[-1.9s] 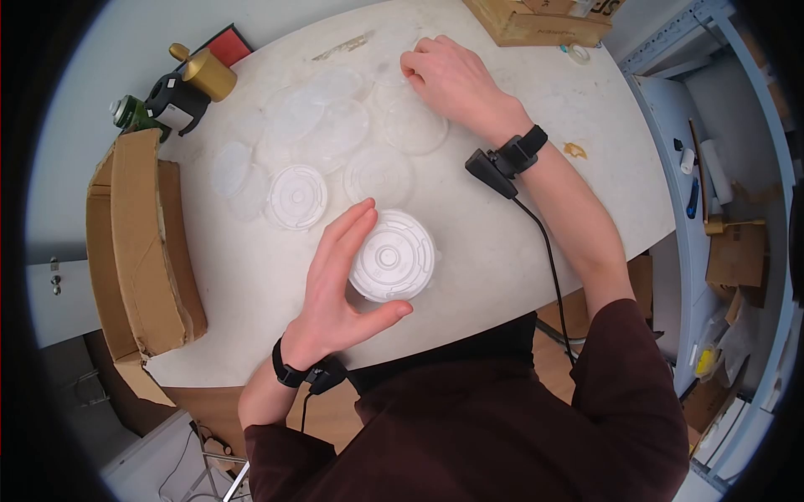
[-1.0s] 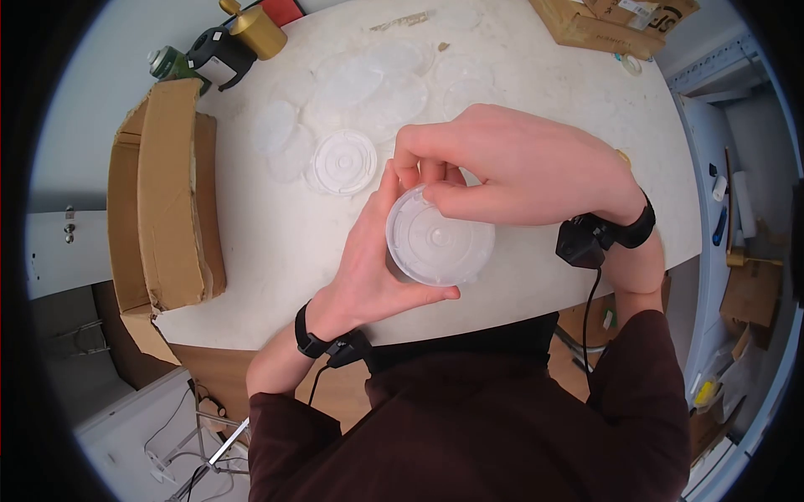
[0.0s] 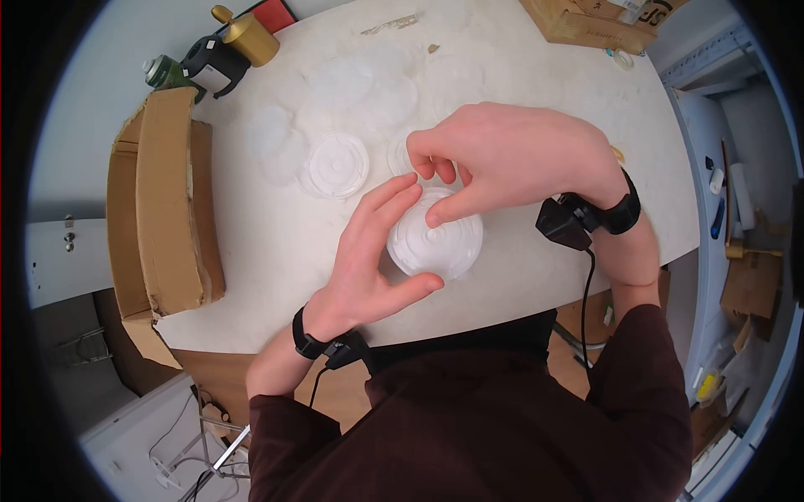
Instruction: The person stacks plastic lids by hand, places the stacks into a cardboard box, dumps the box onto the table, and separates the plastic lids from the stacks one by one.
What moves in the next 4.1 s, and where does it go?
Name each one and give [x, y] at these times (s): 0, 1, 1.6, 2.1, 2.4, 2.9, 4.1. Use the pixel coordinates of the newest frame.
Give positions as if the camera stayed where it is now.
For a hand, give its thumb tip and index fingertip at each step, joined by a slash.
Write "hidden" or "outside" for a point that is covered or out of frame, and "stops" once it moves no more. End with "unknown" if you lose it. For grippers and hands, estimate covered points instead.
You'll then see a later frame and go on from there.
tall stack of plastic lids: [435, 235] [402, 276] [214, 488] [100, 276] [118, 257] [143, 242] [156, 256]
left hand: [444, 284]/[423, 190] [412, 295]/[365, 226] [236, 460]/[189, 325] [91, 246]/[106, 223] [113, 230]/[135, 205] [138, 220]/[159, 206] [170, 237]/[180, 219]
right hand: [441, 214]/[446, 175] [461, 264]/[452, 211] [421, 400]/[421, 300] [458, 310]/[444, 290] [462, 311]/[449, 291] stops

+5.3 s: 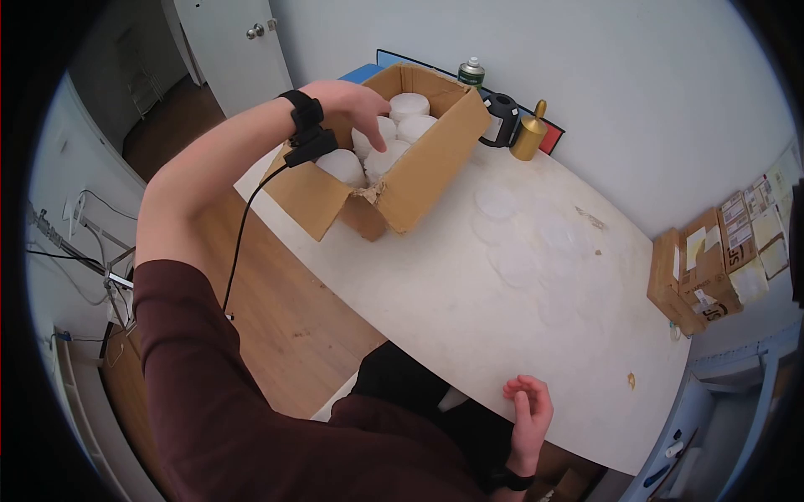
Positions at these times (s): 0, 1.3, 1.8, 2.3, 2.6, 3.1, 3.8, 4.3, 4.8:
clear plastic lid: hidden [524, 265] [522, 277] [519, 314] [520, 316] [520, 319] [520, 325] [523, 327] hidden
clear plastic lid: hidden hidden [567, 308] [567, 321] [545, 322] [529, 315] [526, 325] [528, 327] hidden
clear plastic lid: hidden hidden [606, 288] [606, 288] [606, 288] [606, 288] [606, 288] [600, 298] [551, 311]
left hand: [377, 151]/[375, 117] [522, 267]/[531, 234] [520, 279]/[535, 251] [516, 299]/[531, 287] [508, 290]/[528, 282] [493, 321]/[529, 294] [500, 333]/[532, 305] [499, 332]/[534, 306] [508, 300]/[523, 280]
right hand: [518, 391]/[518, 378] [551, 324]/[566, 303] [552, 327]/[568, 318] [571, 323]/[577, 321] [568, 322]/[565, 325] [540, 335]/[552, 313] [549, 338]/[564, 314] [579, 313]/[603, 301] [529, 351]/[547, 321]

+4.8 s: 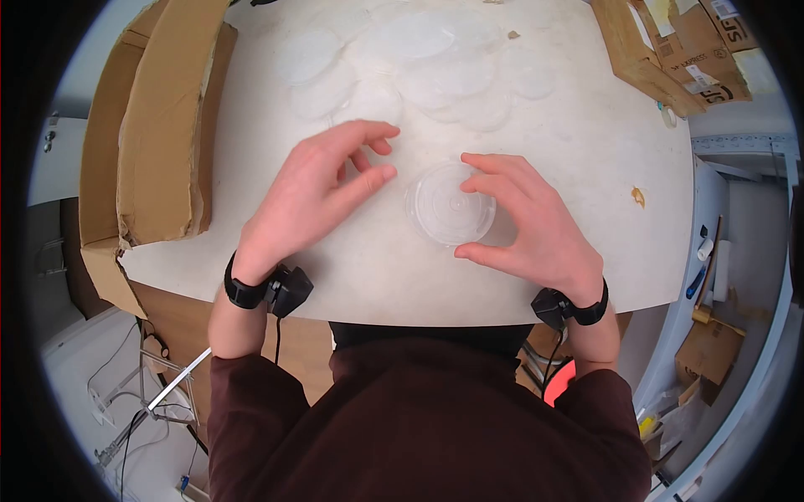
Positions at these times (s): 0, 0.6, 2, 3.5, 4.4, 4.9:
clear plastic lid: [369, 110] [389, 145] [444, 212] hidden hidden hidden
clear plastic lid: [528, 74] [528, 74] [540, 92] [440, 210] hidden hidden
clear plastic lid: [322, 89] [322, 89] [322, 89] [378, 151] [451, 216] [444, 218]
left hand: [389, 191]/[398, 142] [375, 187]/[377, 166] [427, 254]/[453, 204] [377, 179]/[378, 124] [438, 256]/[459, 212] [446, 256]/[456, 207]
right hand: [467, 246]/[471, 190] [463, 247]/[462, 196] [534, 109]/[549, 70] [463, 251]/[464, 205] [498, 230]/[496, 176] [537, 17]/[537, 9]

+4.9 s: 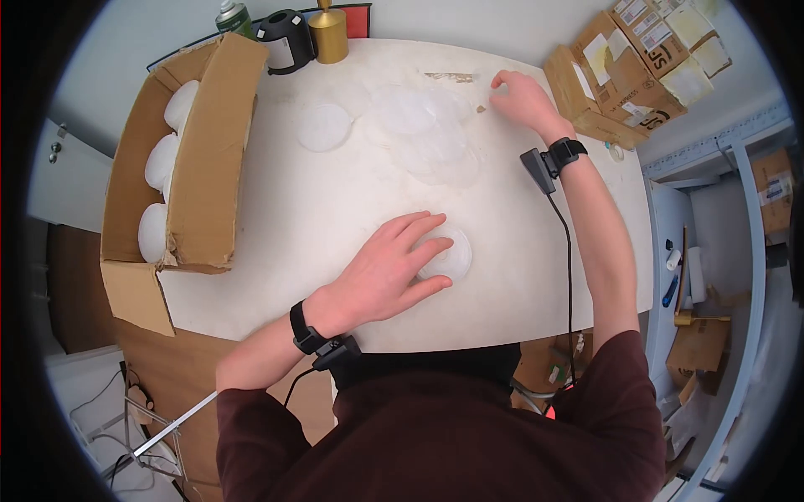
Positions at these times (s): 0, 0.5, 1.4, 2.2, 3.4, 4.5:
clear plastic lid: [492, 90] [504, 102] [473, 225] [447, 255] hidden hidden
clear plastic lid: hidden hidden [475, 130] [479, 130] [445, 248] hidden
clear plastic lid: hidden hidden hidden [454, 106] [447, 100] [440, 253]
left hand: [443, 283]/[447, 245] [436, 273]/[441, 239] [406, 226]/[418, 188] [435, 290]/[456, 238] [438, 289]/[450, 232] [341, 168]/[326, 131]
right hand: [498, 93]/[498, 85] [513, 97]/[515, 98] [512, 208]/[508, 217] [498, 128]/[491, 123] [468, 101]/[468, 97] [460, 285]/[462, 276]

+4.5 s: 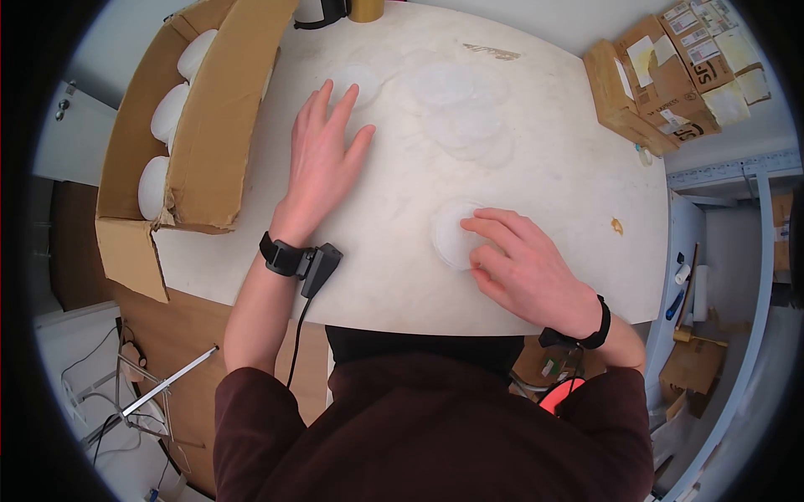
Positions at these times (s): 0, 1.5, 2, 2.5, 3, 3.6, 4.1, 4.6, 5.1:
clear plastic lid: [352, 90] [466, 186] [469, 194] [471, 200] [473, 204] [476, 207] [475, 203] [463, 215] [417, 124]
clear plastic lid: hidden [472, 186] [474, 194] [479, 200] [480, 204] [483, 207] [483, 204] [492, 198] [480, 240]
left hand: [366, 130]/[354, 89] [450, 232]/[460, 153] [464, 249]/[466, 154] [459, 247]/[470, 162] [464, 257]/[467, 163] [464, 259]/[466, 163] [452, 240]/[466, 173] [451, 227]/[457, 206] [377, 124]/[392, 133]
right hand: [482, 270]/[486, 261] [475, 227]/[475, 216] [478, 234]/[477, 229] [485, 232]/[484, 226] [484, 232]/[480, 228] [488, 231]/[480, 227] [491, 233]/[479, 223] [478, 235]/[471, 220] [517, 252]/[506, 250]

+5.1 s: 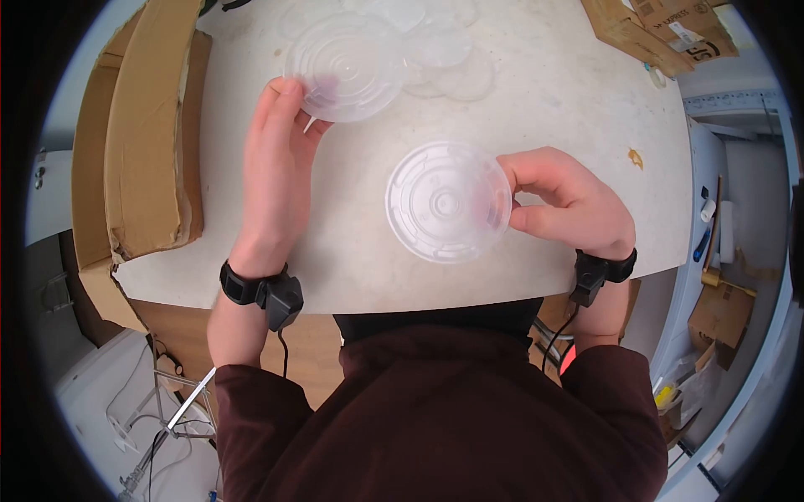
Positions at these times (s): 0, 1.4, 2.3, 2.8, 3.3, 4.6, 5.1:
clear plastic lid: [347, 68] [379, 94] [391, 101] [396, 107] [390, 143] [418, 194] [423, 194]
clear plastic lid: [447, 202] [417, 199] [413, 191] [414, 192] [414, 192] hidden hidden
left hand: [292, 84]/[318, 87] [324, 93]/[347, 107] [337, 96]/[359, 101] [344, 96]/[365, 92] [380, 154]/[384, 139] [411, 242]/[455, 153] [421, 235]/[444, 146]
right hand: [507, 209]/[491, 207] [454, 235]/[433, 194] [430, 230]/[417, 160] [434, 230]/[424, 155] [480, 148]/[454, 120] [451, 183]/[444, 157] [477, 114]/[479, 96]

